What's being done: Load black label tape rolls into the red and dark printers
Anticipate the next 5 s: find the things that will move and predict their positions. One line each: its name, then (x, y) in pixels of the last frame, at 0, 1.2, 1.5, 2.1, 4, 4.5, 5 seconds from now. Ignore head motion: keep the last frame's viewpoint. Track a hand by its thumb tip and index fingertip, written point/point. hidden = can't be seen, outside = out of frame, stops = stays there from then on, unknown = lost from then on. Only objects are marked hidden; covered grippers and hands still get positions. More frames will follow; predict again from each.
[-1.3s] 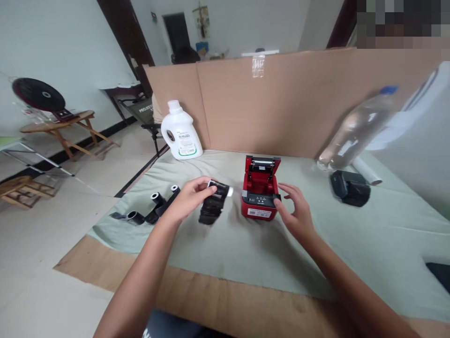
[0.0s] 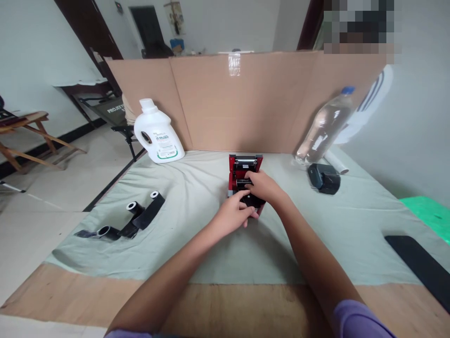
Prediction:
red label printer with black lid: (245, 194) (245, 190) (246, 194) (245, 194) (163, 167) stops
left hand: (254, 209)/(251, 192) (251, 210)/(250, 215) (234, 185)/(231, 185) (233, 184)/(231, 191) (155, 164)/(161, 154) (240, 220)/(246, 206) (247, 243)/(252, 221)
right hand: (249, 185)/(245, 182) (259, 185)/(258, 172) stops

